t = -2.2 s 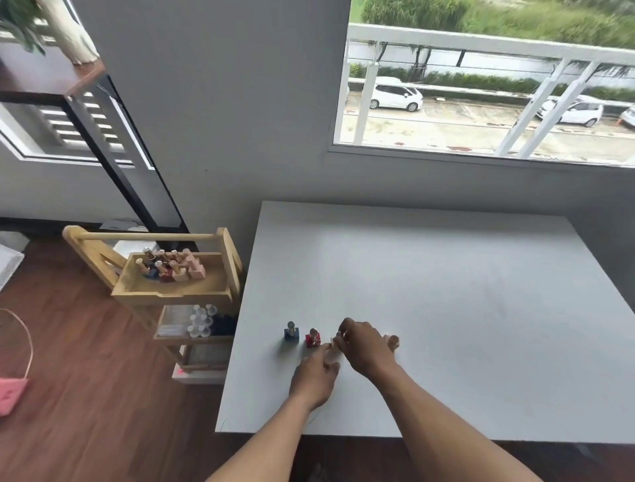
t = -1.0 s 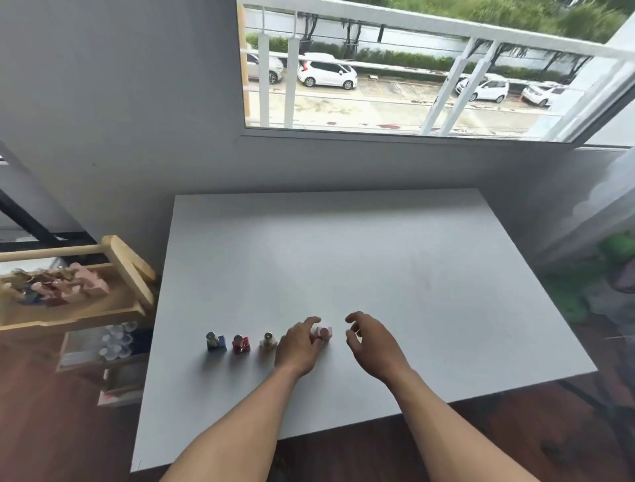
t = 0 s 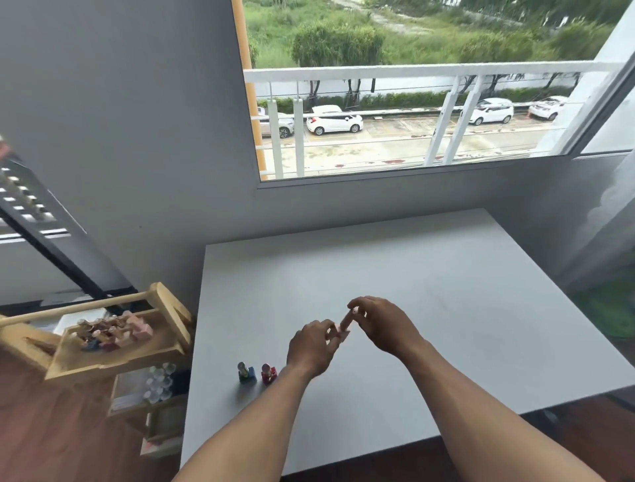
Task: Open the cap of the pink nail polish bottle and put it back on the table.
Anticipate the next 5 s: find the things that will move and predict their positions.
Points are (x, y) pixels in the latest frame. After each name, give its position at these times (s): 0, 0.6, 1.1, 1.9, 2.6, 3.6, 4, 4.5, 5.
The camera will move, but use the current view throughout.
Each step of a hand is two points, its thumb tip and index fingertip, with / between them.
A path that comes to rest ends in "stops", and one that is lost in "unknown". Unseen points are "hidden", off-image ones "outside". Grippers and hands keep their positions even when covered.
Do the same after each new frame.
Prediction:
pink nail polish bottle: (343, 327) (334, 333) (327, 330) (325, 331) (327, 340) (335, 355) (339, 366) (328, 361) (326, 367)
left hand: (347, 329)/(336, 338) (335, 333)/(327, 337) (326, 330)/(322, 334) (325, 333)/(320, 336) (327, 339)/(321, 346) (335, 357)/(330, 362) (338, 368)/(332, 367) (328, 386)/(322, 361) (328, 391)/(321, 367)
right hand: (356, 308)/(349, 306) (341, 311)/(355, 318) (331, 311)/(340, 316) (327, 317)/(333, 315) (329, 324)/(337, 324) (336, 328)/(349, 336) (344, 345)/(346, 354) (331, 350)/(333, 354) (323, 359)/(328, 358)

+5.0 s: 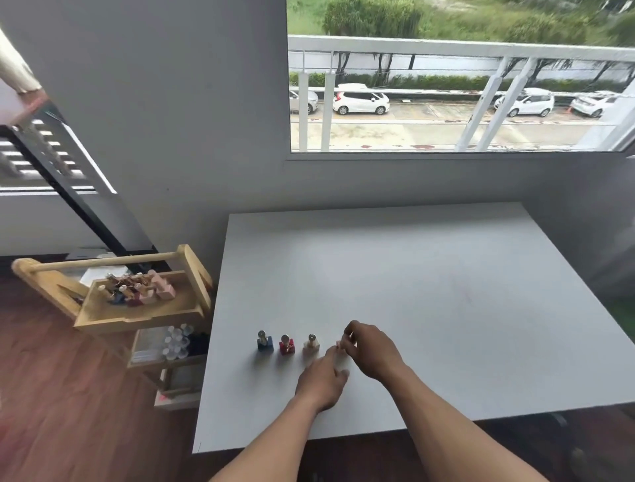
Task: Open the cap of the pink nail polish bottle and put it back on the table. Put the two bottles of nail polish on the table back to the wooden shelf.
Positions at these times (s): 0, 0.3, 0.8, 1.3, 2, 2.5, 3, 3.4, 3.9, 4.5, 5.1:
blue nail polish bottle: (265, 342) (265, 342) (265, 342) (265, 342) (253, 345) (151, 314) (91, 302) (100, 306) (107, 304) (111, 300) (112, 298)
red nail polish bottle: (287, 345) (287, 345) (287, 345) (287, 345) (278, 346) (195, 329) (135, 299) (128, 304) (125, 306) (129, 300) (131, 298)
left hand: (345, 368)/(339, 344) (343, 368)/(337, 345) (310, 371)/(307, 383) (253, 352)/(246, 347) (253, 342)/(251, 341) (147, 315)/(149, 318) (92, 307)/(92, 303) (104, 307)/(102, 306) (106, 308)/(98, 297) (108, 305)/(103, 295) (108, 305)/(104, 298)
right hand: (344, 336)/(348, 336) (345, 336)/(346, 336) (321, 347)/(330, 358) (277, 364)/(287, 345) (272, 347)/(273, 348) (183, 328)/(189, 331) (122, 296)/(137, 286) (116, 302)/(129, 300) (117, 305)/(130, 301) (119, 301)/(131, 307) (126, 304)/(131, 313)

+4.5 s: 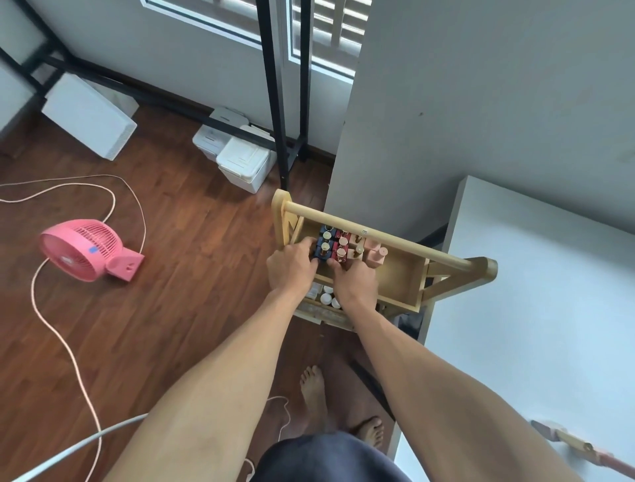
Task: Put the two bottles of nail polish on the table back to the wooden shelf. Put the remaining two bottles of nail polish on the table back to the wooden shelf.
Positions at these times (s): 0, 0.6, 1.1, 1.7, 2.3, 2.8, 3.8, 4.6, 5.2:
pink nail polish bottle: (613, 462) (613, 462) (613, 462) (613, 462) (613, 462) (613, 462) (613, 462) (613, 462) (622, 478)
left hand: (317, 254)/(313, 237) (317, 253)/(312, 241) (318, 253)/(311, 238) (318, 254)/(310, 240) (319, 254)/(311, 240) (318, 254)/(311, 242) (323, 276)/(314, 257) (507, 438)/(503, 423) (595, 457)/(586, 445)
right hand: (334, 258)/(339, 265) (336, 261)/(335, 271) (339, 267)/(336, 272) (348, 271)/(347, 255) (378, 273)/(381, 272) (361, 264)/(373, 265) (378, 286)/(375, 295) outside outside

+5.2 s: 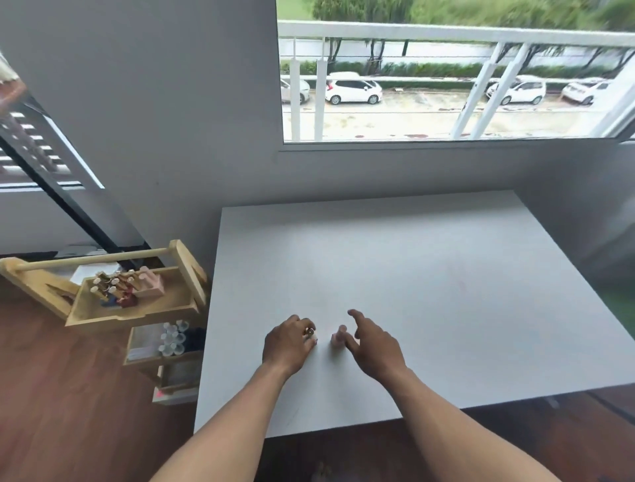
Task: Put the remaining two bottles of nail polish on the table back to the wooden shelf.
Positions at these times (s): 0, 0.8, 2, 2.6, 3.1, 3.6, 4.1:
beige nail polish bottle: (309, 334) (267, 332) (125, 292) (134, 296) (128, 296) (133, 299) (134, 291)
pink nail polish bottle: (338, 338) (297, 328) (147, 289) (146, 290) (148, 292) (154, 293) (150, 289)
left hand: (314, 333)/(314, 330) (268, 326)/(267, 322) (117, 290)/(121, 285) (128, 295)/(131, 288) (122, 306)/(119, 289) (131, 312)/(136, 310) (133, 307)/(138, 299)
right hand: (343, 327)/(349, 310) (302, 320)/(301, 318) (152, 283)/(154, 285) (148, 287)/(148, 288) (155, 292)/(154, 280) (157, 300)/(163, 303) (150, 295)/(160, 295)

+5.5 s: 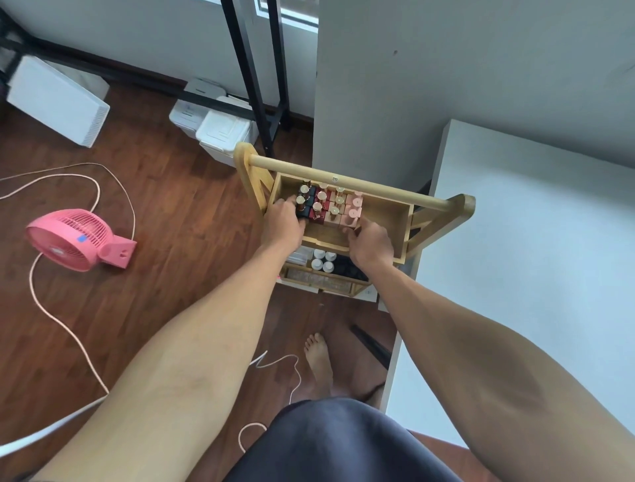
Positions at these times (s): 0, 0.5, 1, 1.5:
left hand: (303, 217)/(297, 200) (302, 217)/(296, 196) (302, 218)/(295, 195) (298, 222)/(283, 194)
right hand: (350, 224)/(350, 220) (347, 225)/(353, 210) (347, 225)/(354, 207) (355, 234)/(358, 225)

